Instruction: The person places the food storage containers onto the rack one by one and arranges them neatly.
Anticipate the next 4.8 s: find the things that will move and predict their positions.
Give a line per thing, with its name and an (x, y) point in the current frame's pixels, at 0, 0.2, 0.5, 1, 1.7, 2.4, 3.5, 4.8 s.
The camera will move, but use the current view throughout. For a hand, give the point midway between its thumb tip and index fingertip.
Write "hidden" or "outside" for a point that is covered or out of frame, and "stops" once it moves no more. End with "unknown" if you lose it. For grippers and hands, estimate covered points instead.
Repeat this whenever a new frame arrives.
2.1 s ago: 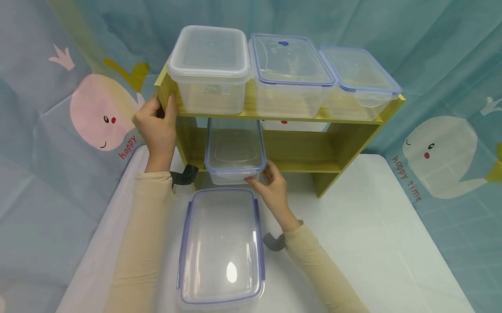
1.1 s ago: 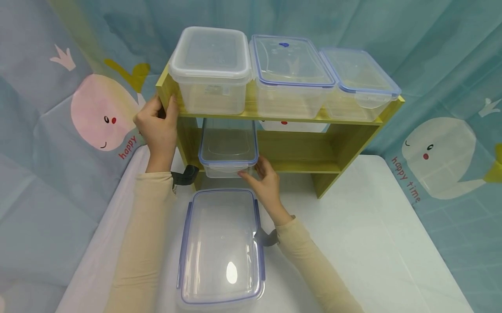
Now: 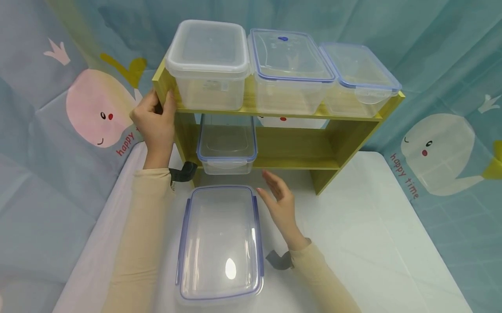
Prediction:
right hand: (257, 183) (259, 189) (260, 202) (258, 224) (255, 239) (253, 244) (245, 270) (240, 272)

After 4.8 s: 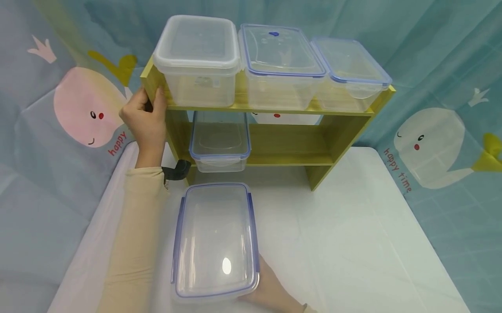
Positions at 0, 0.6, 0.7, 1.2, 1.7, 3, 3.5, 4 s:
large clear container with dark blue side clips: (217, 241) (213, 241) (214, 241) (227, 239) (227, 239) hidden (232, 236) (247, 235)
right hand: (236, 269) (237, 265) (237, 264) (252, 259) (250, 272) unknown

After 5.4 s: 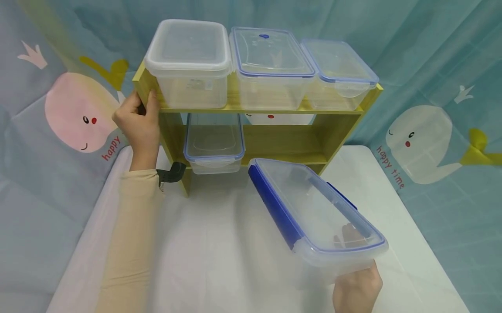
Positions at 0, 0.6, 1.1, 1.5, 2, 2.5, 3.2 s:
large clear container with dark blue side clips: hidden (324, 185) (298, 162) (292, 153) (288, 149) (287, 146) (287, 144)

